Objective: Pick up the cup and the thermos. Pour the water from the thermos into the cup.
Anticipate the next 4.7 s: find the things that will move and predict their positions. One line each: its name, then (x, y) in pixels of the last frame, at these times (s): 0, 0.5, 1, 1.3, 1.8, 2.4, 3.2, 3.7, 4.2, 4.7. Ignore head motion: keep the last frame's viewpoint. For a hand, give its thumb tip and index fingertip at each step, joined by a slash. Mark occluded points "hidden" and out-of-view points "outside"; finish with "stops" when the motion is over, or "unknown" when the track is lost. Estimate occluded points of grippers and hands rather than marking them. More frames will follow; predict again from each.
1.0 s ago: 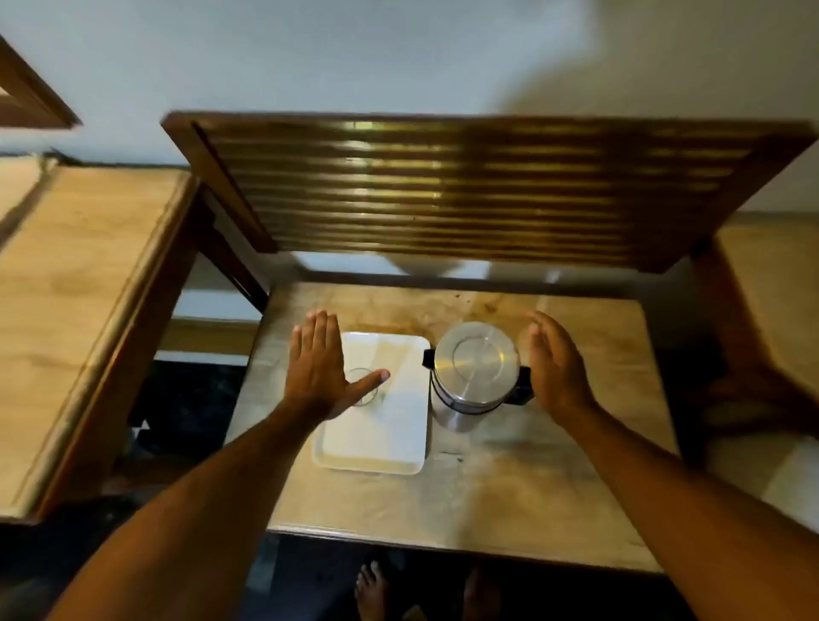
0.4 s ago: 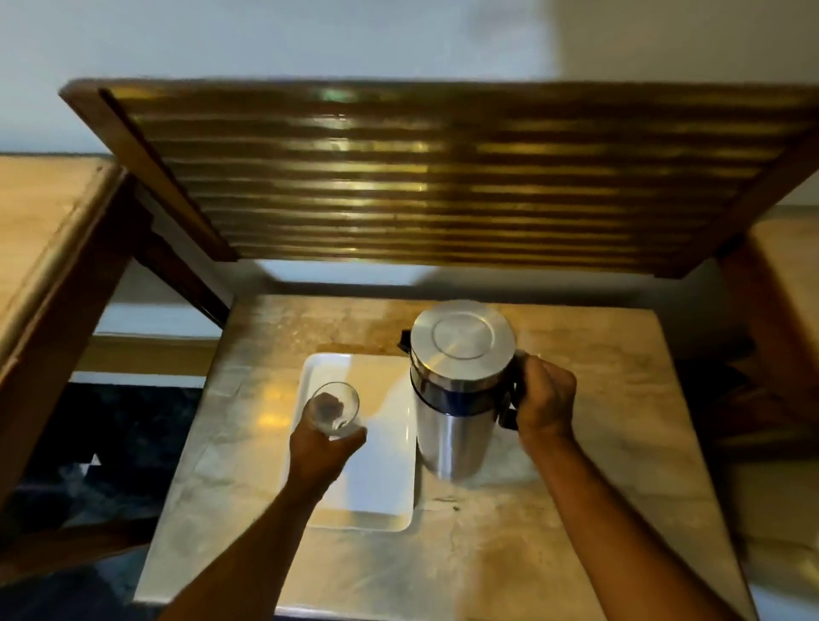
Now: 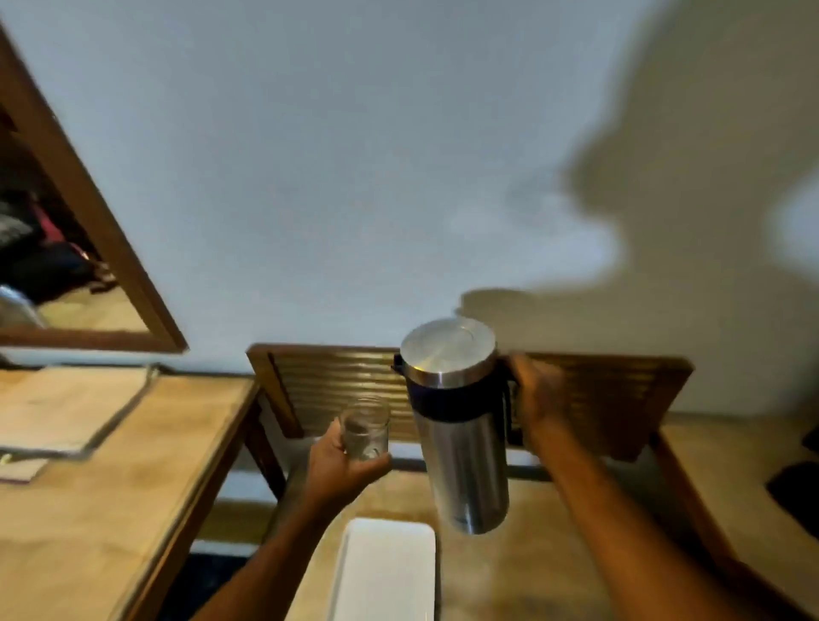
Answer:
clear drinking glass: (366, 429) (299, 186) (318, 193) (325, 189) (313, 175) (327, 180) (293, 171) (294, 190) (286, 184) (277, 178)
steel thermos with blue band: (458, 425) outside outside hidden hidden outside outside outside outside outside
left hand: (388, 468)/(372, 436) (371, 236)/(334, 194) (395, 243)/(358, 202) (394, 235)/(360, 192) (382, 227)/(352, 191) (388, 226)/(361, 187) (368, 215)/(345, 170) (369, 220)/(341, 173) (361, 225)/(336, 163) (367, 224)/(349, 157)
right hand: (505, 354)/(491, 373) outside outside outside outside outside outside outside outside outside

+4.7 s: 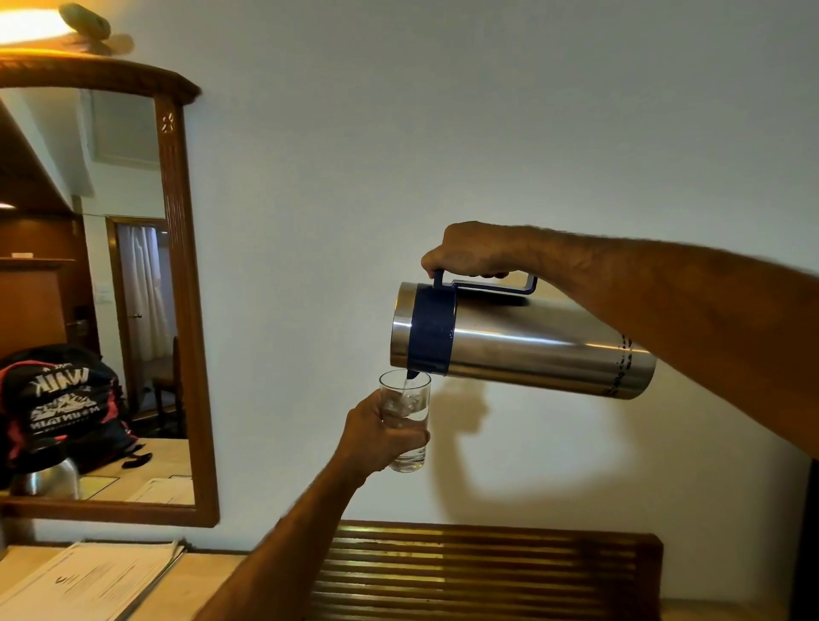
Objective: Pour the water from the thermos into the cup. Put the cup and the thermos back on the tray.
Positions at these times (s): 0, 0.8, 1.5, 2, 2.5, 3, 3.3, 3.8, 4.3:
clear drinking glass: (406, 421) (410, 422) (418, 428) (404, 434) (425, 517) outside outside outside outside
steel thermos with blue band: (521, 341) (526, 355) (524, 345) (515, 408) (516, 533) outside outside outside outside
left hand: (430, 435)/(418, 403) (434, 434)/(422, 405) (444, 439)/(430, 414) (426, 446)/(416, 418) (447, 542)/(440, 515) outside outside outside outside
right hand: (431, 273)/(457, 271) (449, 277)/(466, 287) (433, 287)/(456, 295) (486, 316)/(489, 335) (556, 462)/(549, 479) outside outside outside outside

